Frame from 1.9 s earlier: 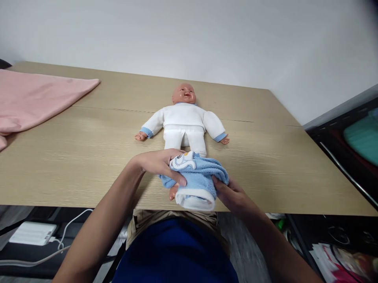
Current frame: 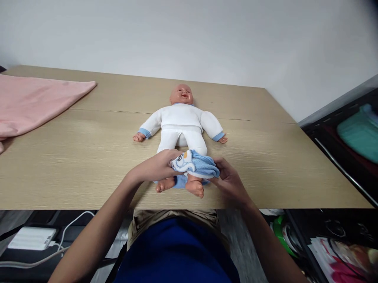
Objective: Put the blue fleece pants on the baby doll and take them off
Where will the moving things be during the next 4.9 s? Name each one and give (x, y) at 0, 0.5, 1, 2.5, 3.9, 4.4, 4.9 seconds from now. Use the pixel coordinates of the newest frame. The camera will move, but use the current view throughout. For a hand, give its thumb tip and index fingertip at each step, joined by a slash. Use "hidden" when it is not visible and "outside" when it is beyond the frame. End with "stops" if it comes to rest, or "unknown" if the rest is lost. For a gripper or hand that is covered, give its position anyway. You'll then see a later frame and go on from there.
blue fleece pants: (195, 167) (185, 170) (183, 159) (184, 143) (190, 139) stops
baby doll: (182, 127) (182, 127) (182, 127) (182, 127) (182, 127) (189, 125) (189, 122)
left hand: (189, 170)/(184, 171) (166, 171)/(165, 158) (169, 151)/(162, 147) (171, 121)/(169, 127) (174, 122)/(170, 129) (172, 129)/(171, 129) unknown
right hand: (203, 174)/(205, 165) (209, 174)/(206, 165) (197, 148)/(201, 148) (197, 127)/(200, 129) (198, 118)/(202, 123) (209, 126)/(205, 126) (208, 125)/(209, 126)

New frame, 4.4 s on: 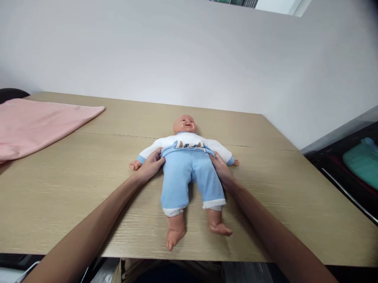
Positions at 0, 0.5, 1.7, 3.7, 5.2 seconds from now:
baby doll: (188, 156) (188, 154) (180, 149) (186, 151) (191, 155)
right hand: (208, 154)/(205, 152) (208, 154)/(209, 154) (158, 136)/(147, 131) (176, 134)/(178, 133) (231, 154)/(235, 145)

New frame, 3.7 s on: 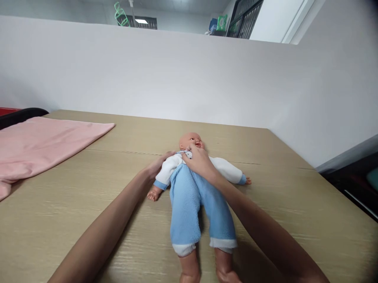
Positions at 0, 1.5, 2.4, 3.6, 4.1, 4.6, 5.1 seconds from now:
blue fleece pants: (196, 191) (199, 191) (204, 193) (201, 195) (201, 196) (202, 194) (202, 192)
baby doll: (193, 173) (198, 176) (202, 176) (199, 178) (199, 178) (199, 177) (203, 177)
left hand: (174, 148)/(176, 150) (219, 166)/(216, 163) (222, 159)/(221, 158) (209, 155)/(212, 151) (207, 156)/(213, 155) (205, 161)/(205, 154) (179, 174)/(179, 173)
right hand: (182, 153)/(185, 152) (241, 175)/(244, 165) unknown

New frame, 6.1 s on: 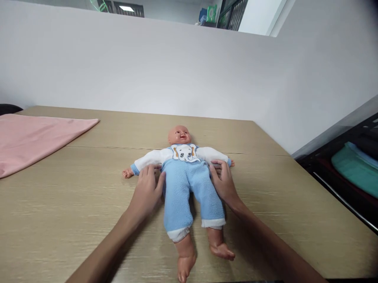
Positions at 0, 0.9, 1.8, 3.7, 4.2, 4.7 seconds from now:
blue fleece pants: (190, 180) (187, 180) (187, 180) (198, 192) (185, 185) (178, 184)
left hand: (164, 174)/(163, 172) (157, 250)/(158, 229) (161, 246)/(157, 221) (207, 168)/(203, 161) (218, 165)/(221, 156) (193, 123)/(190, 117)
right hand: (211, 166)/(213, 164) (216, 240)/(211, 230) (191, 223)/(183, 216) (212, 232)/(222, 214) unknown

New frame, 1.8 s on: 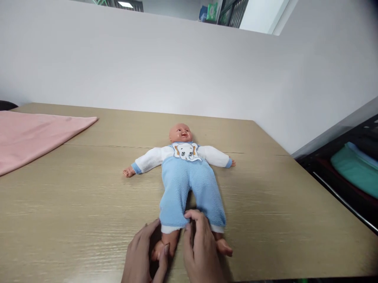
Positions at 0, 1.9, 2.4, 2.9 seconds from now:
blue fleece pants: (188, 179) (200, 192) (186, 184) (180, 184)
left hand: (163, 246)/(159, 221) (211, 167)/(206, 161) (219, 164)/(223, 155) (196, 121)/(192, 115)
right hand: (194, 222)/(185, 216) (214, 232)/(224, 213) unknown

